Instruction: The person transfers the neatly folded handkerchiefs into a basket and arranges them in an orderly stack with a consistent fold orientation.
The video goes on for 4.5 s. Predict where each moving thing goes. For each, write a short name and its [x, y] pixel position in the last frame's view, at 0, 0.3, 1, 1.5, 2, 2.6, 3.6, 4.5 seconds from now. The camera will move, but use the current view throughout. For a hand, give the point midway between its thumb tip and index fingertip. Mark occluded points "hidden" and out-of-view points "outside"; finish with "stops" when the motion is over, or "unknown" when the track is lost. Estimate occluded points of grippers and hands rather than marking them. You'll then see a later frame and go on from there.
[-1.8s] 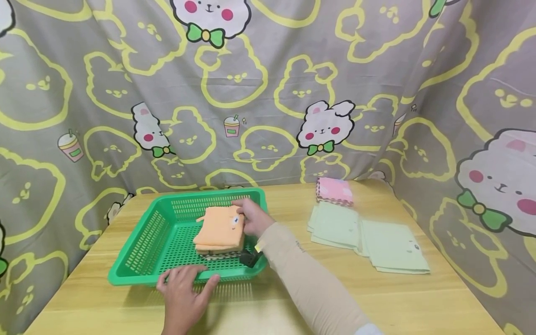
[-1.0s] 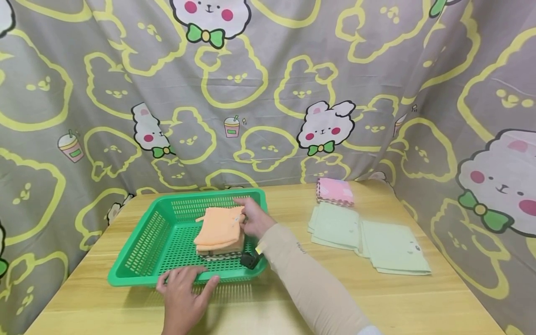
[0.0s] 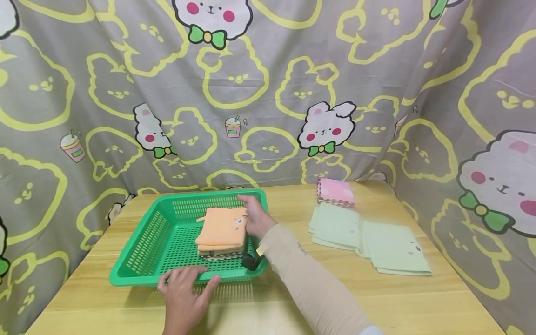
light green folded handkerchief: [336, 227] [336, 227] [336, 227] [336, 227] [336, 227] [336, 227] hidden [321, 218]
right hand: [242, 201] [242, 200] [241, 198] [263, 187] [303, 186] [339, 204] unknown

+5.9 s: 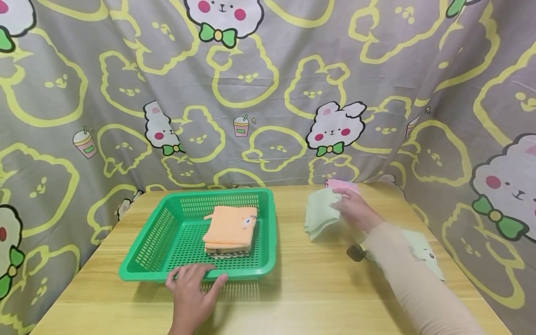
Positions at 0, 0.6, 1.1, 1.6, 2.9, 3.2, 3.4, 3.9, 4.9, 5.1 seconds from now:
light green folded handkerchief: [322, 211] [319, 209] [316, 204] [313, 199] [300, 185] [296, 182] [292, 182] [283, 183] [268, 192] [264, 194]
right hand: [333, 200] [329, 197] [326, 192] [324, 187] [310, 172] [306, 170] [302, 169] [294, 169] [279, 178] [275, 180]

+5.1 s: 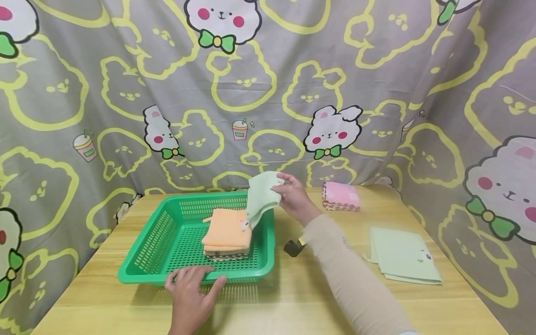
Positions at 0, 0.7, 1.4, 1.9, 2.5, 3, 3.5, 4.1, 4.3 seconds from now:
light green folded handkerchief: [263, 195] [256, 201] [251, 201] [248, 201] [239, 204] [231, 208] [225, 224] stops
right hand: [273, 182] [266, 187] [261, 189] [258, 189] [249, 191] [239, 194] [235, 210] [238, 208] [237, 206]

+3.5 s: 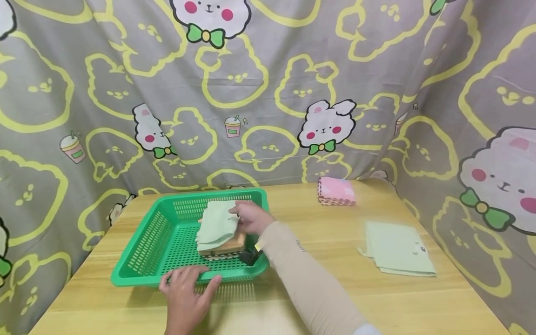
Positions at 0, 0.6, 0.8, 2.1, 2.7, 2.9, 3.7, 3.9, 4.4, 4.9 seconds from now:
pink handkerchief with checked trim: [337, 190] [337, 190] [337, 190] [337, 190] [337, 190] [337, 190] [326, 198] [322, 202] [315, 208] [313, 206]
right hand: [229, 209] [233, 207] [231, 205] [243, 192] [293, 184] [321, 188] [340, 202] [342, 209] [332, 205] [330, 207]

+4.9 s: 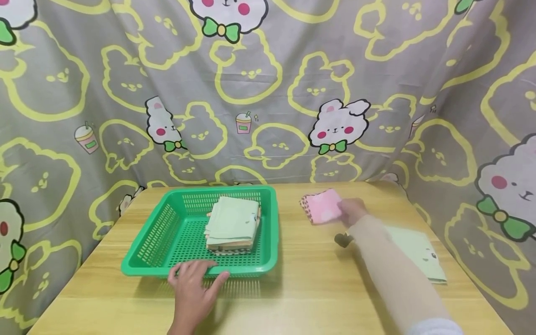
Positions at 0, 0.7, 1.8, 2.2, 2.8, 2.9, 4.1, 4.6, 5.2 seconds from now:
pink handkerchief with checked trim: [322, 207] hidden [323, 195] [324, 193] [325, 189] [325, 188] [314, 177] [309, 174] [302, 169]

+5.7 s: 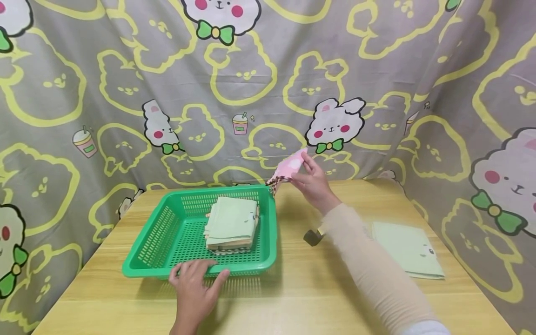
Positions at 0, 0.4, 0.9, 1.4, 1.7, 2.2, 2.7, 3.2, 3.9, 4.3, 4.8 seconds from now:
pink handkerchief with checked trim: [287, 168] [281, 170] [272, 173] [262, 177] [258, 178] [254, 182] [250, 182] [242, 186] [231, 192] [227, 208] [232, 213]
right hand: [299, 164] [291, 166] [282, 169] [273, 172] [269, 173] [266, 177] [261, 177] [253, 181] [241, 185] [237, 199] [237, 202]

